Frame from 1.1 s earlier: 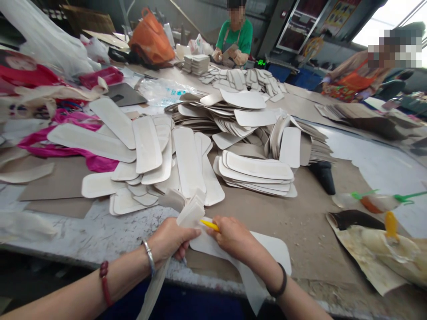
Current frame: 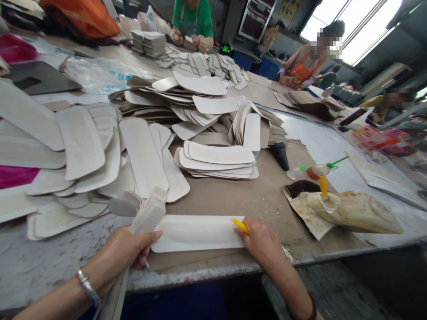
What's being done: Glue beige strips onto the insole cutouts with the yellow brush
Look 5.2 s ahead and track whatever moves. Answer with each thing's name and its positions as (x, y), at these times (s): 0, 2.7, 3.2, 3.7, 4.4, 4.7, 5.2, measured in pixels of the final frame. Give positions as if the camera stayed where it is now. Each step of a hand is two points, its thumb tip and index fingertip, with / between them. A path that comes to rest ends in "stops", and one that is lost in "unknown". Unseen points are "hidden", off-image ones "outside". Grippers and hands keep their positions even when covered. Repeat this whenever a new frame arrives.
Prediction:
yellow glue brush: (243, 228) hidden (226, 255) (181, 280) (201, 288) (172, 282) (192, 259)
bundle of beige strips: (141, 229) (86, 260) (118, 252) (119, 254) (114, 257) (125, 252) (129, 250)
white insole cutout: (198, 233) (180, 253) (187, 241) (192, 243) (192, 243) (195, 243) (197, 244)
single beige strip: (198, 232) (180, 251) (187, 240) (192, 242) (192, 243) (195, 242) (199, 241)
left hand: (162, 229)/(148, 250) (102, 260)/(98, 276) (146, 246)/(129, 265) (149, 246)/(131, 264) (144, 249)/(129, 266) (151, 248)/(136, 272) (157, 245)/(135, 280)

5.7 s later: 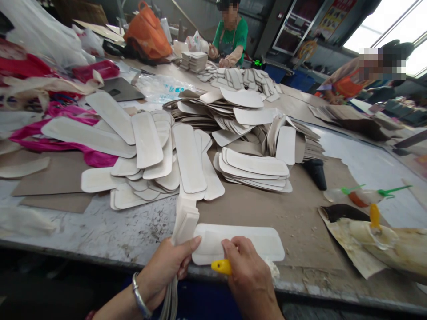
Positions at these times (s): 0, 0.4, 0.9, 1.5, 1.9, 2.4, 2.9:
yellow glue brush: (230, 267) (219, 268) (236, 263) (221, 265) (227, 259) (237, 274) (247, 286)
left hand: (204, 236)/(185, 262) (208, 239)/(191, 258) (205, 239)/(187, 261) (207, 242)/(191, 258) (206, 241)/(193, 259) (207, 241)/(192, 261) (206, 241)/(191, 264)
right hand: (236, 254)/(223, 246) (218, 264)/(211, 247) (242, 249)/(228, 232) (223, 246)/(216, 251) (228, 254)/(220, 252) (235, 279)/(224, 273) (237, 283)/(233, 282)

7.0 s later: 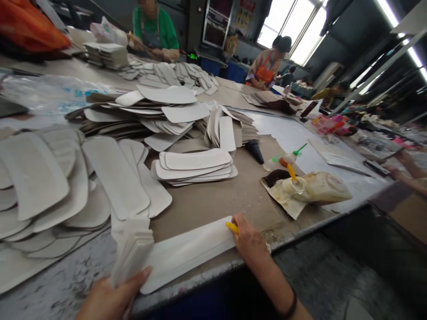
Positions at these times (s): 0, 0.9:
yellow glue brush: (236, 230) (195, 238)
right hand: (239, 228)/(233, 225) (197, 228)/(196, 232)

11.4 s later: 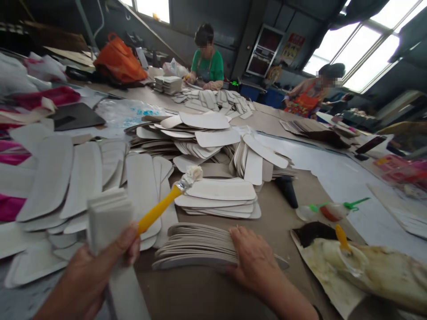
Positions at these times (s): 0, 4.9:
yellow glue brush: (167, 201) outside
bundle of beige strips: (113, 244) (156, 264)
stack of white insole cutouts: (210, 249) (227, 284)
left hand: (136, 225)/(125, 252) (180, 280)/(161, 307)
right hand: (226, 268)/(228, 237) outside/(361, 315)

